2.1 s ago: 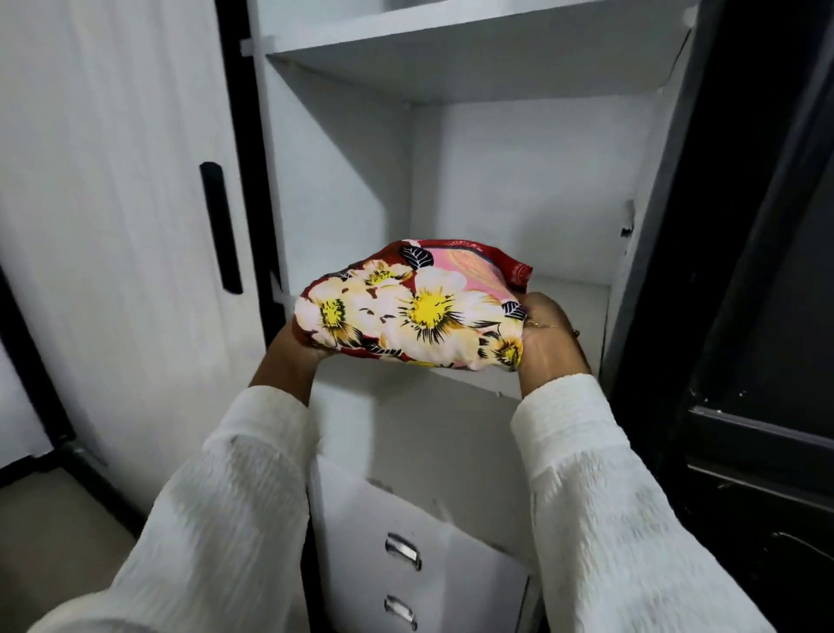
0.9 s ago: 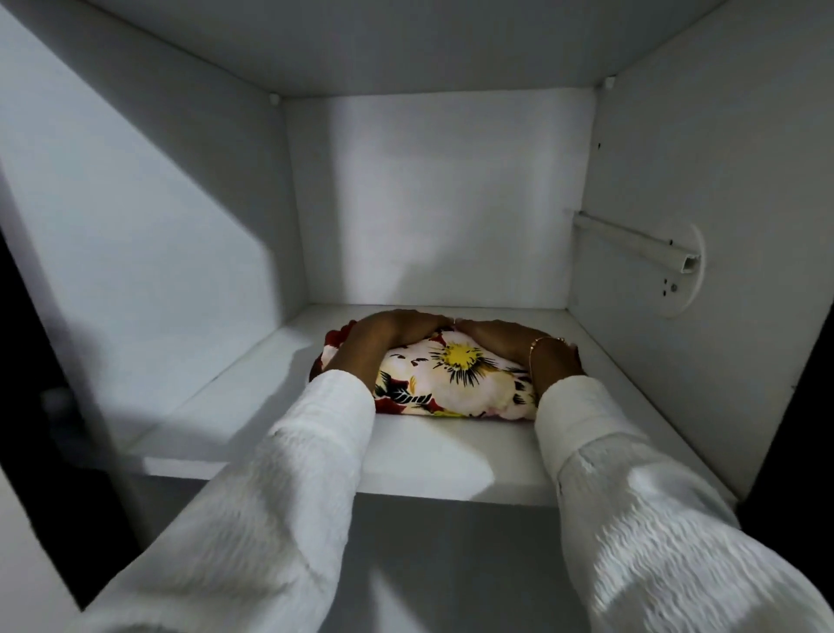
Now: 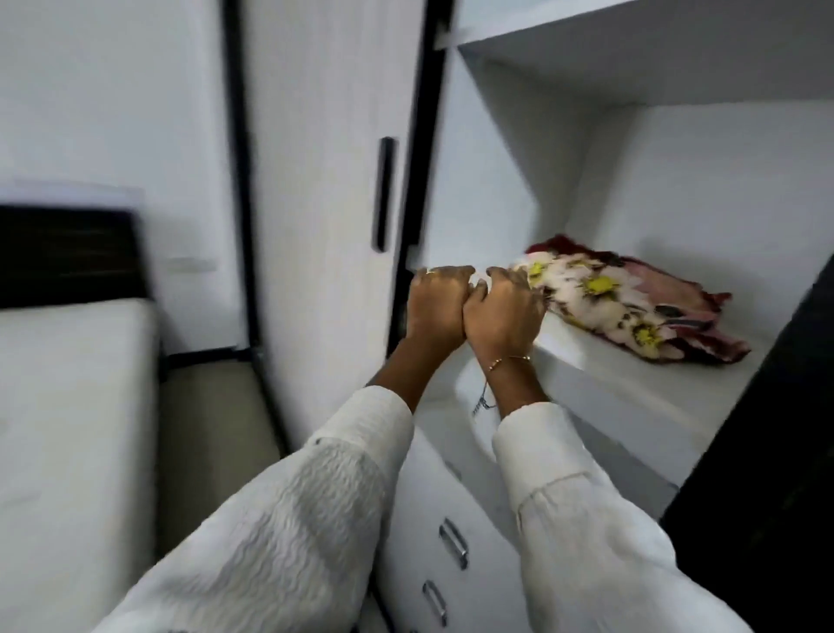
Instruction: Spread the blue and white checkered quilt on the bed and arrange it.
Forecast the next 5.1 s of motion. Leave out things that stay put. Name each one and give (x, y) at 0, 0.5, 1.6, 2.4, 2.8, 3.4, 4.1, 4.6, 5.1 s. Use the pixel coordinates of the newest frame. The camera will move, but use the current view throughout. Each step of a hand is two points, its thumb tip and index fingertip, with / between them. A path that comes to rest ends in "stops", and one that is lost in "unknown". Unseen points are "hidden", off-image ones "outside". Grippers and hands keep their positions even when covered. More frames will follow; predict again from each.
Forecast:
left hand: (477, 280)/(466, 290) outside unknown
right hand: (488, 281)/(492, 270) outside unknown

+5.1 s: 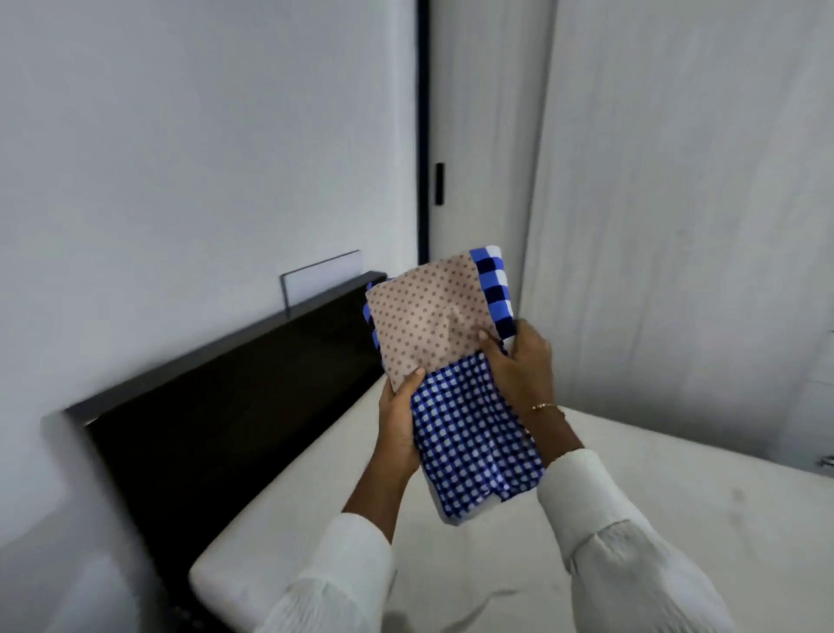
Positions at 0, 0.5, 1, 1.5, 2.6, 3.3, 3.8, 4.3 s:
blue and white checkered quilt: (453, 381) (646, 339) (662, 326) (632, 332) (692, 226) (641, 312) (657, 335) (664, 254)
left hand: (426, 373)/(417, 365) (551, 282)/(550, 280) (616, 233)/(618, 244) (660, 164)/(666, 174) (622, 99)/(610, 99) (583, 213)/(600, 211) (674, 294)/(657, 293) (677, 85)/(671, 86)
right hand: (478, 328)/(498, 334) (656, 238)/(640, 220) (715, 238)/(712, 226) (657, 289)/(657, 288) outside/(830, 80) (725, 164)/(735, 168) (688, 205)/(677, 192) (747, 213)/(750, 219)

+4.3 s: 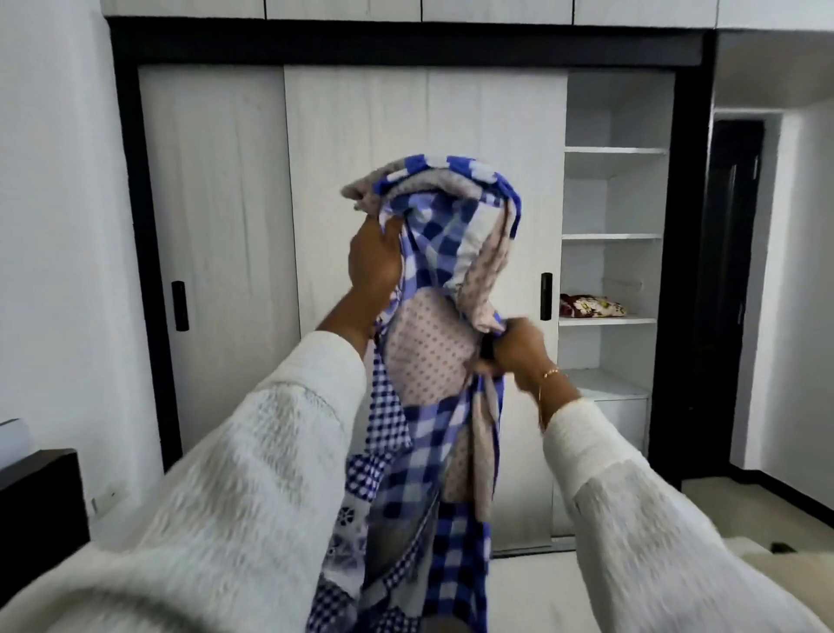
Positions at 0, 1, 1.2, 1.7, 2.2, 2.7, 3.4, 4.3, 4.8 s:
blue and white checkered quilt: (424, 398) (456, 491) (437, 527) (407, 552) (443, 534) (476, 539) (465, 545) (485, 541) (475, 550)
left hand: (389, 213)/(386, 215) (385, 337)/(389, 342) (382, 341)/(381, 350) (407, 341)/(407, 344) (443, 381)/(429, 368) (461, 409)/(446, 405) (450, 416)/(435, 383) (466, 327)/(498, 338) unknown
right hand: (487, 344)/(492, 349) (569, 373)/(573, 374) (538, 392)/(540, 385) (376, 465)/(386, 431) (486, 327)/(473, 347) (516, 312)/(499, 330) (538, 348)/(531, 346) unknown

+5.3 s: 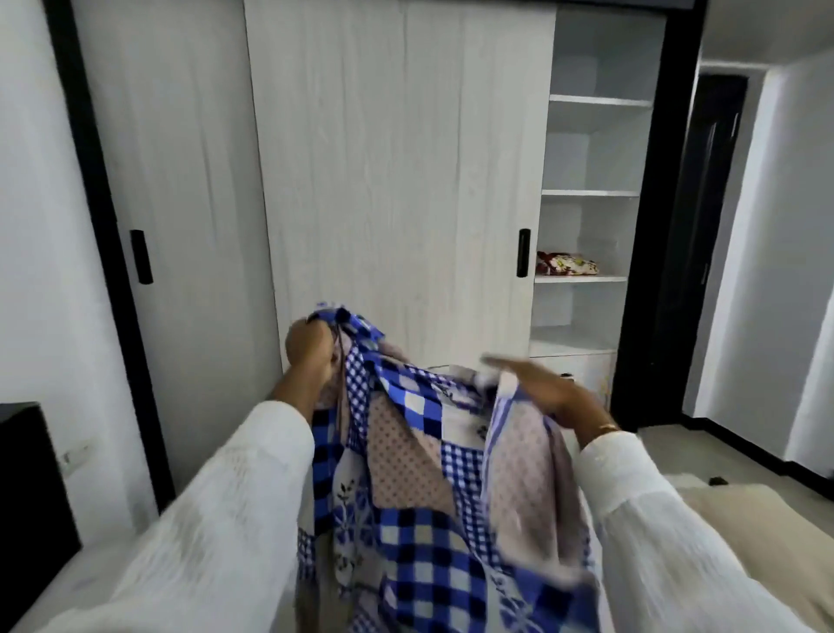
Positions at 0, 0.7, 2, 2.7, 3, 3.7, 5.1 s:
blue and white checkered quilt: (437, 489) (402, 473) (414, 429) (401, 515) (400, 529) (358, 576) (313, 580)
left hand: (330, 318)/(336, 329) (260, 328)/(261, 317) (379, 257)/(388, 249) (397, 351)/(404, 335) (377, 321)/(384, 330) (356, 349)/(367, 378) (50, 312)/(61, 317)
right hand: (486, 372)/(469, 381) (546, 338)/(540, 323) (494, 267)/(501, 251) (404, 275)/(398, 288) (376, 346)/(395, 320) (392, 306)/(364, 353) (419, 484)/(447, 493)

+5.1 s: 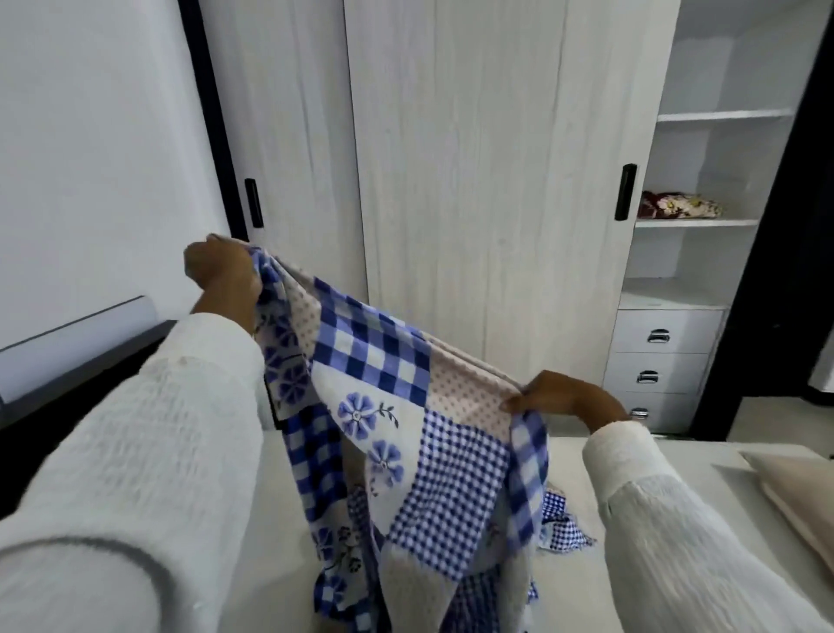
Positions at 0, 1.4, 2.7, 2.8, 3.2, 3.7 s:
blue and white checkered quilt: (410, 463) (440, 395) (375, 491) (374, 509) (357, 567) (186, 470)
left hand: (216, 239)/(221, 244) (361, 195)/(363, 184) (305, 355)/(323, 350) (256, 388)/(277, 389) (221, 594)/(252, 568) (119, 527)/(78, 526)
right hand: (501, 404)/(527, 415) (523, 286)/(542, 290) (407, 369)/(406, 358) (443, 355)/(446, 340) (350, 428)/(354, 424) (218, 424)/(214, 411)

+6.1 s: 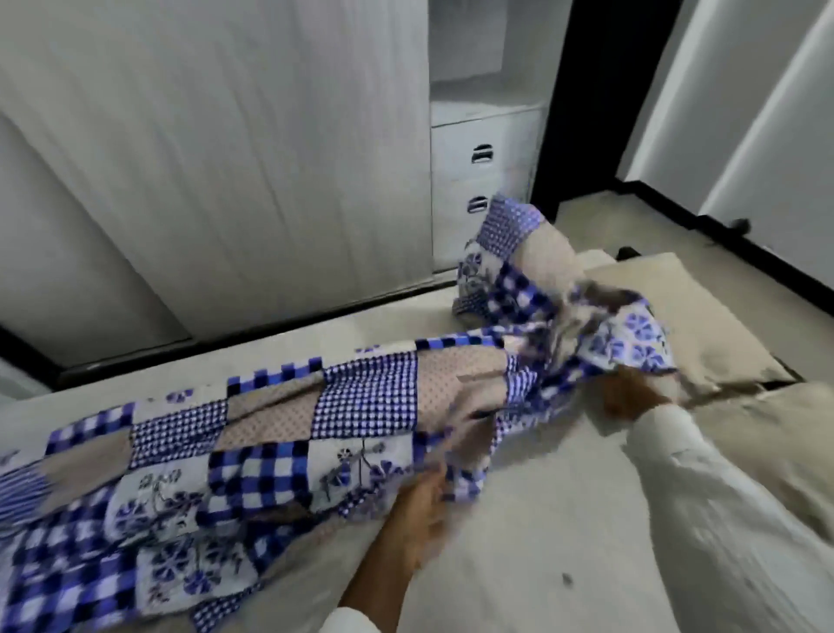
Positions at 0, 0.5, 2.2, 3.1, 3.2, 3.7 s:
blue and white checkered quilt: (358, 437) (373, 475) (325, 526) (325, 526) outside outside
left hand: (449, 461)/(458, 471) (372, 565)/(356, 508) outside outside outside outside

